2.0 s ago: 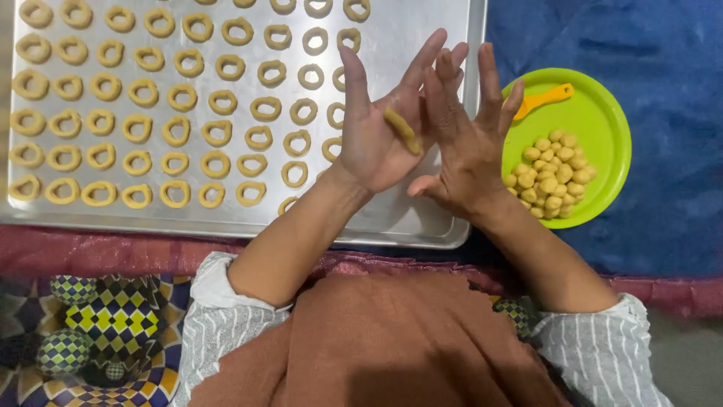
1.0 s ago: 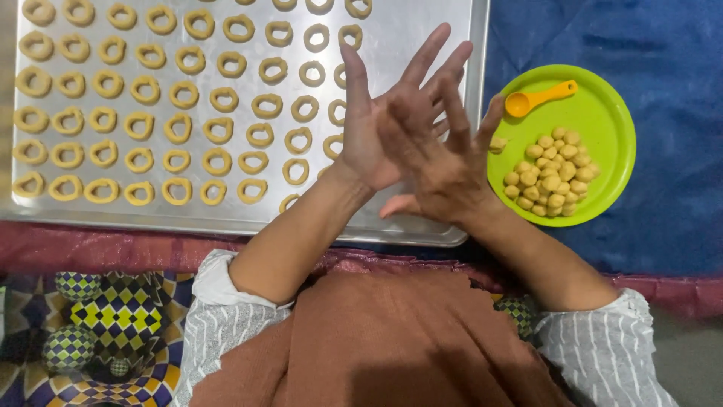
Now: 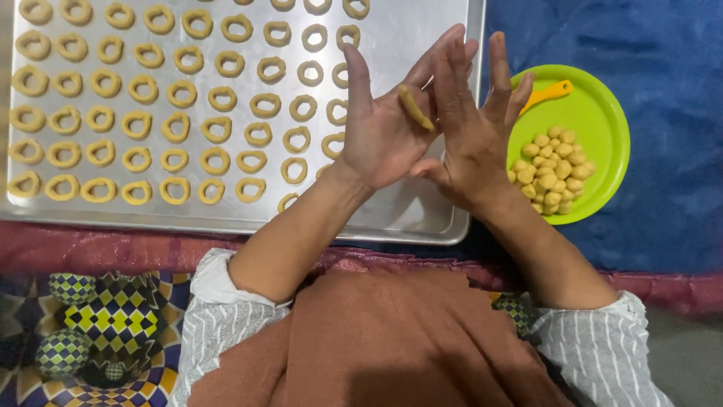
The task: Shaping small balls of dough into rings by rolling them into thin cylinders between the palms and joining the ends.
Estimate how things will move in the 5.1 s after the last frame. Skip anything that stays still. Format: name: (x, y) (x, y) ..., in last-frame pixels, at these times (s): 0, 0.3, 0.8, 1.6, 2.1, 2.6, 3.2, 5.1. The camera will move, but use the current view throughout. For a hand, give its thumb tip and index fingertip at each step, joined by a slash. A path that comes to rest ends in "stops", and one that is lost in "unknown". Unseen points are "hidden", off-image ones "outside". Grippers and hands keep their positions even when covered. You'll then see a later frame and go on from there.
yellow dough piece: (416, 109) (416, 110) (417, 111) (433, 69) (404, 59) (408, 68) (419, 61) hidden
left hand: (342, 53)/(458, 34) (340, 55)/(445, 28) (364, 53)/(467, 39) (434, 57)/(444, 60) (398, 43)/(404, 37) (406, 42)/(401, 29) (411, 46)/(416, 35) unknown
right hand: (408, 175)/(438, 61) (376, 203)/(380, 111) (439, 146)/(425, 60) (420, 107)/(423, 83) (433, 98)/(443, 66) (431, 82)/(437, 67) (435, 45)/(433, 27) (566, 56)/(556, 46)

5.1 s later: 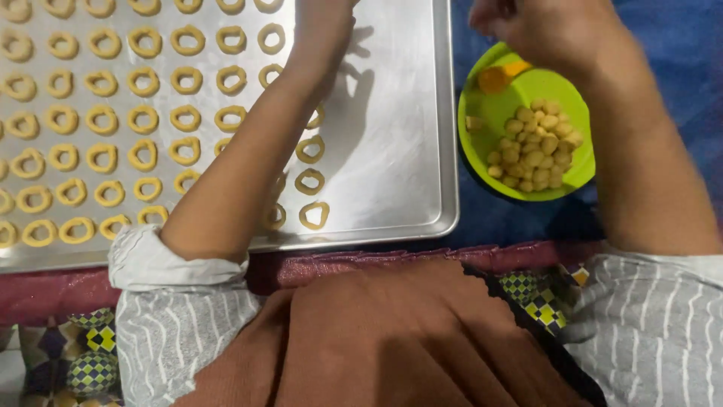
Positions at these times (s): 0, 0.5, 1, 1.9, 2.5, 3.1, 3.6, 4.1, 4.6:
yellow dough piece: (474, 123) hidden hidden (387, 116) hidden hidden (385, 119) hidden hidden
right hand: (506, 40)/(495, 32) (492, 113)/(491, 100) (476, 121)/(475, 106) (384, 203)/(372, 107) (378, 211)/(370, 118) (387, 211)/(376, 110) (381, 197)/(376, 104) (386, 216)/(367, 126) (383, 210)/(373, 113)

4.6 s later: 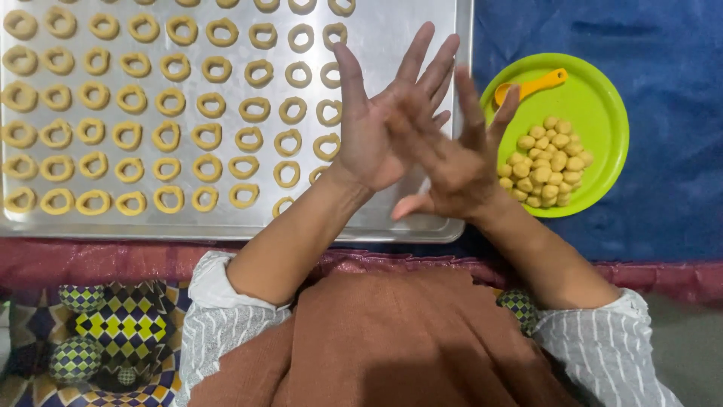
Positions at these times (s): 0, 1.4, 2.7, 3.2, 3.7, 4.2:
yellow dough piece: hidden (409, 127) (420, 128) (449, 97) (421, 62) (421, 83)
left hand: (333, 62)/(433, 30) (340, 54)/(447, 33) (367, 60)/(462, 37) (444, 90)/(451, 102) (413, 52)/(421, 49) (415, 69)/(416, 58)
right hand: (388, 213)/(386, 107) (391, 201)/(396, 86) (431, 150)/(418, 88) (459, 90)/(455, 78) (428, 104)/(430, 83) (451, 79)/(454, 62)

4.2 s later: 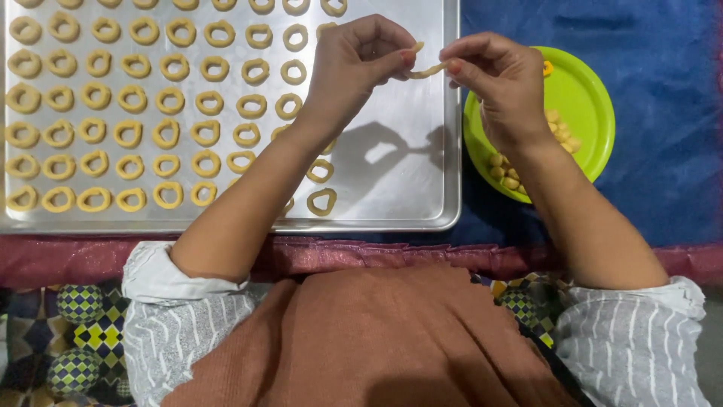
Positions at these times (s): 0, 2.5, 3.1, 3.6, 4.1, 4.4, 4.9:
left hand: (412, 58)/(413, 47) (379, 40)/outside (419, 109)/(425, 81) (310, 73)/(394, 28) (315, 82)/(404, 45) (322, 85)/(415, 51) (320, 83)/(412, 48)

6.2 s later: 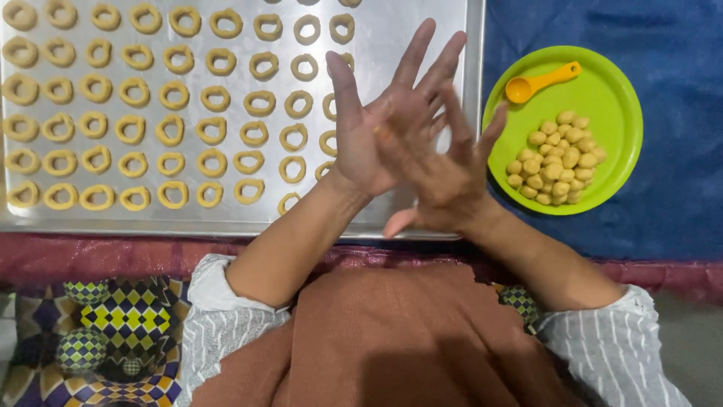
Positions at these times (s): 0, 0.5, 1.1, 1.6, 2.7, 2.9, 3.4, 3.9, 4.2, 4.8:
yellow dough piece: hidden (381, 120) (388, 122) (406, 130) (369, 128) (390, 110) (421, 121) (452, 73) (425, 66) (422, 86)
left hand: (326, 67)/(432, 30) (324, 69)/(429, 30) (326, 66)/(433, 31) (333, 61)/(447, 36) (324, 59)/(428, 26) (331, 60)/(436, 25) (361, 60)/(466, 42) (438, 81)/(450, 86) (422, 60)/(436, 59) (411, 66)/(417, 60)
right hand: (383, 222)/(381, 116) (376, 217)/(374, 115) (381, 213)/(375, 112) (410, 198)/(406, 85) (373, 222)/(367, 127) (376, 199)/(390, 95) (415, 148)/(419, 70) (452, 88)/(450, 61) (413, 112)/(422, 90) (459, 86)/(455, 75)

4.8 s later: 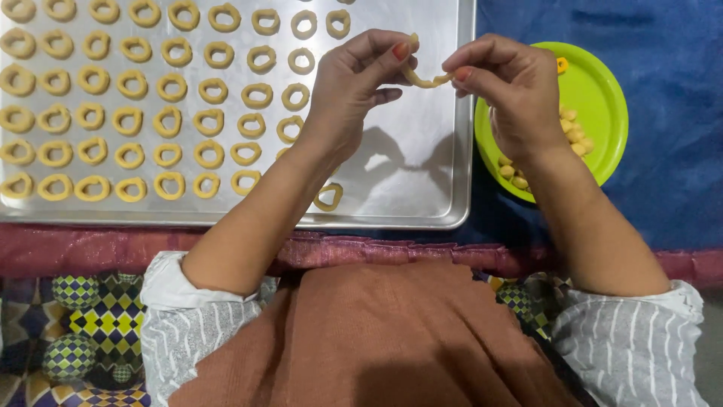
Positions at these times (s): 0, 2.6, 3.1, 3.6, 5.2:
yellow dough piece: (418, 78) outside outside outside outside
left hand: (407, 56)/(413, 52) outside outside outside outside

